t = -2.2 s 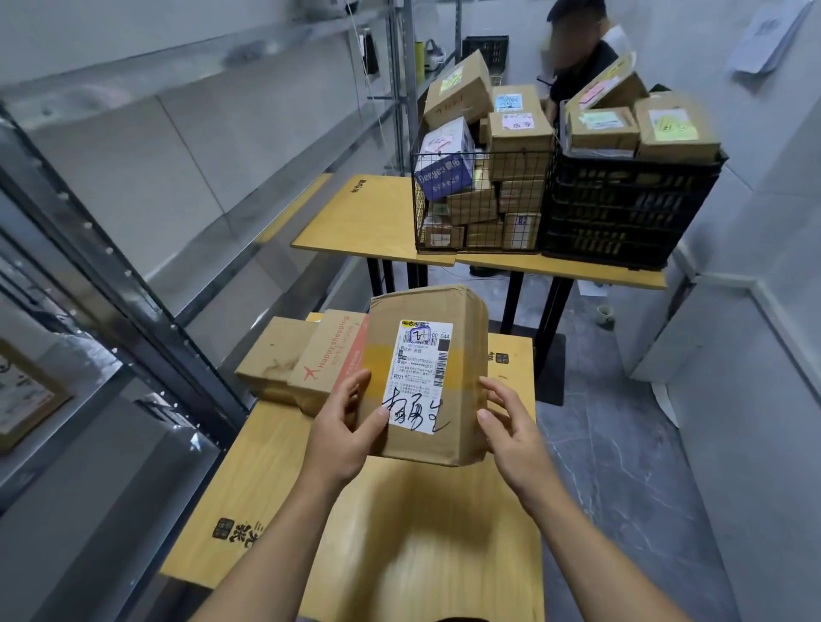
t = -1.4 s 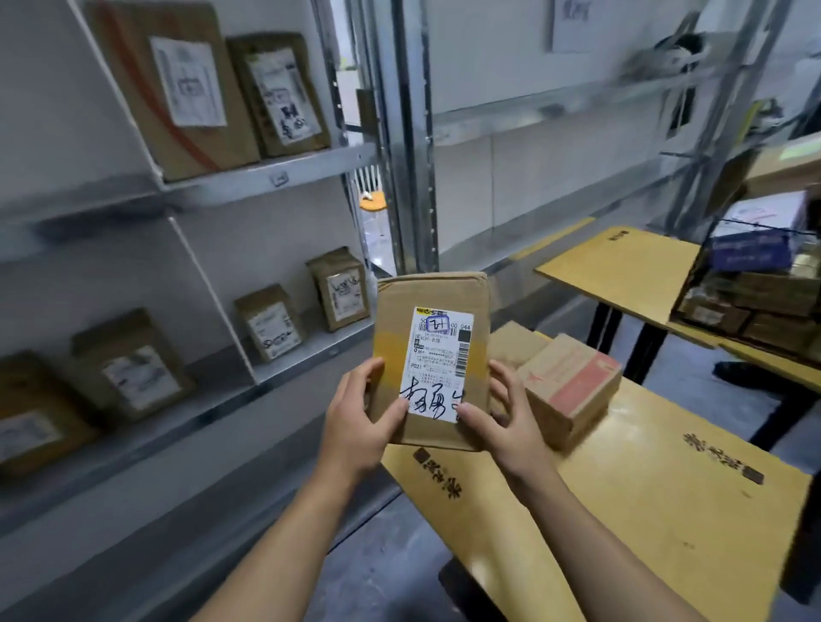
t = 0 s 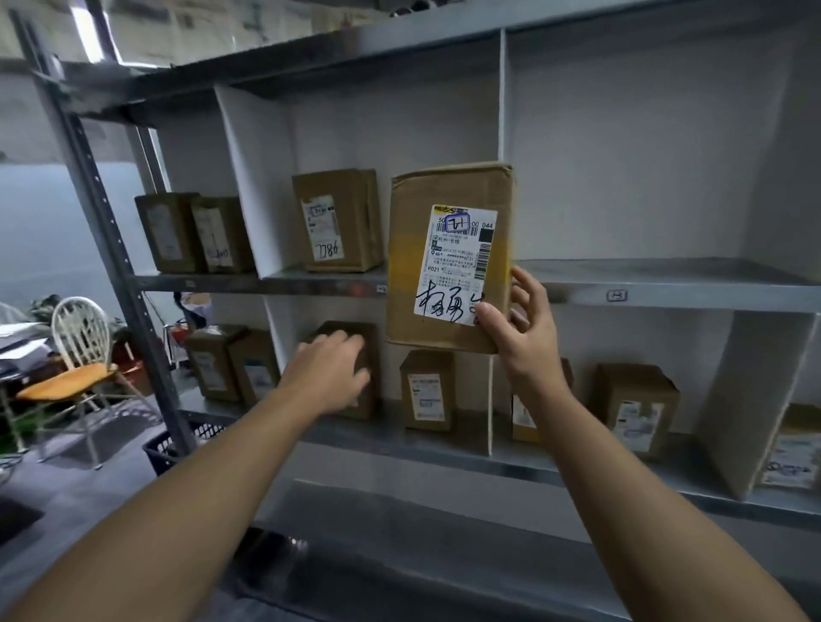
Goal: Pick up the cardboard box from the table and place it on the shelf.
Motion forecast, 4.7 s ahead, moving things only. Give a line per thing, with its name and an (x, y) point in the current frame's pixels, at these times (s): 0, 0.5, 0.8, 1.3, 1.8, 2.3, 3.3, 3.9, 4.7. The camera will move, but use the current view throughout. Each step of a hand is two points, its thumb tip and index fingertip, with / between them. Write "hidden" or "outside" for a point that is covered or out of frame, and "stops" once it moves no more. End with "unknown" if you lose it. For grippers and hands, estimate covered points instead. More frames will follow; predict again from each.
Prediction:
cardboard box with yellow tape and signed label: (452, 257) (408, 196) (415, 204) (412, 214) (410, 215) (403, 215) hidden hidden hidden
left hand: (368, 366)/(359, 347) (354, 292)/(349, 274) (350, 276)/(349, 256) (356, 271)/(358, 251) (360, 271)/(364, 251) (417, 300)/(424, 277) outside outside outside
right hand: (477, 303)/(511, 265) (426, 227)/(456, 199) (437, 228)/(462, 208) (435, 241)/(461, 216) (443, 239)/(472, 223) (481, 322)/(495, 304) unknown

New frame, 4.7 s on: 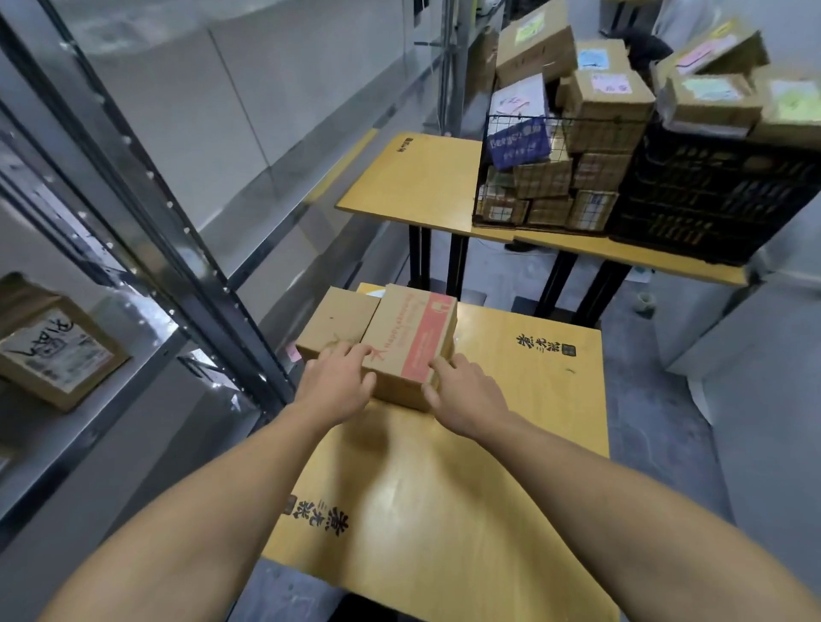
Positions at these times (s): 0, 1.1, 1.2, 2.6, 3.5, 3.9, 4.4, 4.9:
cardboard box with red stripe and airplane print: (410, 344) (445, 356) (448, 359) (453, 392) (307, 398) (18, 528) hidden hidden
left hand: (374, 367)/(371, 345) (396, 364)/(395, 343) (400, 372)/(399, 352) (411, 422)/(404, 401) (290, 459)/(269, 425) outside unknown
right hand: (426, 382)/(432, 365) (476, 376)/(487, 359) (482, 382)/(492, 364) (494, 426)/(504, 401) (338, 425)/(359, 372) (111, 537)/(146, 441) unknown

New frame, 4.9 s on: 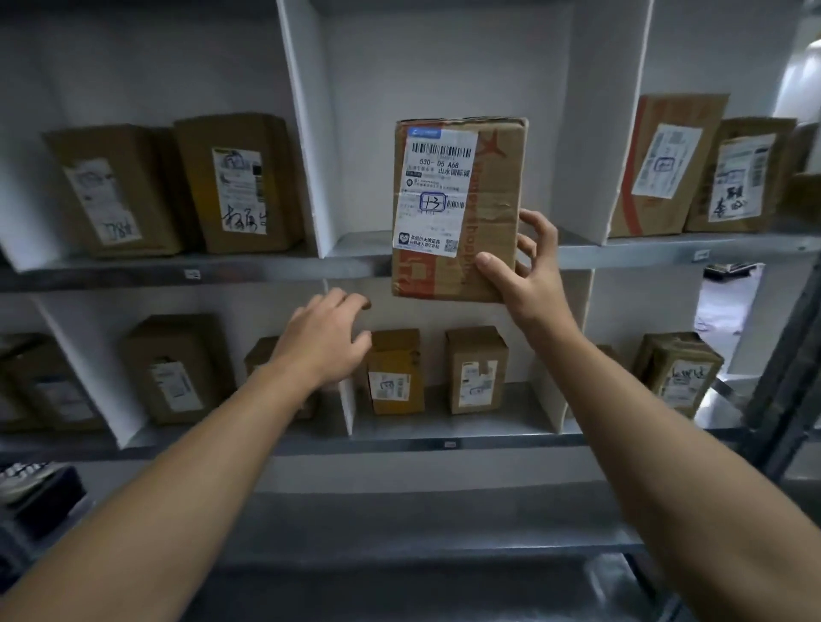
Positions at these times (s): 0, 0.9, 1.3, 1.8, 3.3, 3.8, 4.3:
cardboard box with red stripe and airplane print: (458, 210) (384, 184) stops
left hand: (369, 327)/(368, 296) (348, 256)/(343, 234) (344, 271)/(341, 250) (423, 364)/(426, 345) outside outside outside
right hand: (476, 253)/(517, 211) (403, 211)/(427, 177) (401, 214)/(432, 185) (508, 372)/(520, 354) outside outside outside

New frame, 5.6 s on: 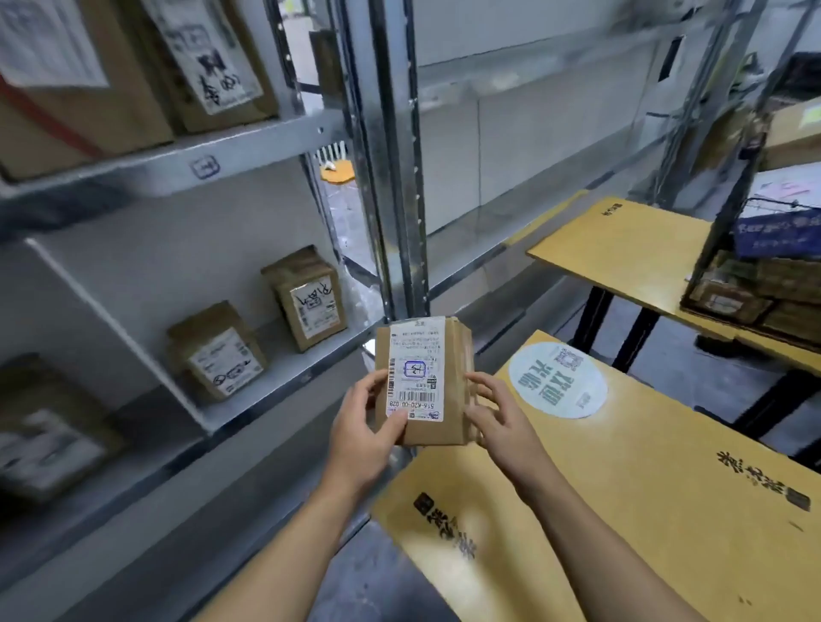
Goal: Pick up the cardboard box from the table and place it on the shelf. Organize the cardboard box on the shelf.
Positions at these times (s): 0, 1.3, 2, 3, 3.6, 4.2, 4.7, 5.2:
small plain cardboard box with white label: (425, 381) hidden outside outside hidden hidden hidden hidden
left hand: (405, 407)/(390, 372) outside outside unknown
right hand: (463, 403)/(459, 374) outside outside outside unknown

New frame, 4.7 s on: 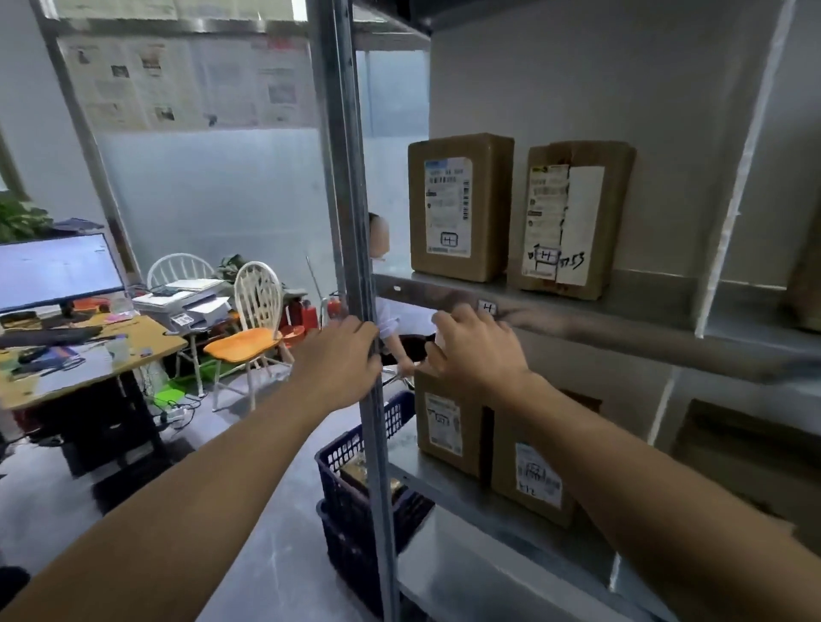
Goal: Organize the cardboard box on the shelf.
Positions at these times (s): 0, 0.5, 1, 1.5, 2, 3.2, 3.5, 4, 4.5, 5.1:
left hand: (380, 347)/(377, 328) (416, 247)/(416, 214) (421, 206)/(407, 167) (436, 162)/(432, 130) (440, 169)/(433, 135) (458, 190)/(455, 153) (458, 200)/(455, 163) (527, 193)/(527, 149) (561, 184)/(557, 127) (523, 202)/(519, 158)
right hand: (428, 341)/(436, 325) (459, 236)/(487, 202) (472, 197)/(504, 151) (478, 148)/(491, 110) (475, 163)/(491, 124) (553, 190)/(577, 149) (564, 182)/(584, 130) (608, 184)/(628, 128) (601, 185)/(633, 130) (588, 187)/(609, 148)

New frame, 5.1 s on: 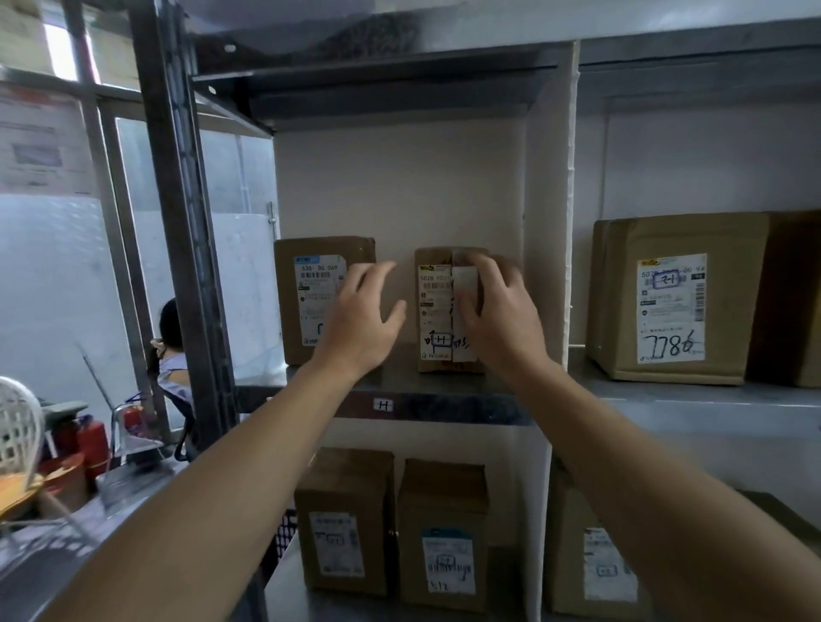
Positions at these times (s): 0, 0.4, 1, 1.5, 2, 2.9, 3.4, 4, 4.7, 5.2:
cardboard box with yellow tape and signed label: (793, 298) (793, 298) (793, 298) (793, 298) (793, 298) (793, 298) (793, 298) (790, 303) (774, 301) (775, 300)
cardboard box with label marked 7786: (677, 299) (677, 299) (677, 299) (667, 301) (649, 302) (654, 299) (651, 292) stops
left hand: (404, 299)/(393, 260) (403, 341)/(399, 303) (637, 330)/(629, 287) (670, 240)/(658, 204) (650, 253)/(633, 211) (654, 241)/(636, 194) (811, 254)/(803, 213) outside outside outside
right hand: (459, 286)/(467, 254) (474, 335)/(483, 313) (734, 334)/(738, 299) (761, 232)/(760, 194) (719, 230)/(718, 205) (741, 238)/(743, 199) outside outside outside outside

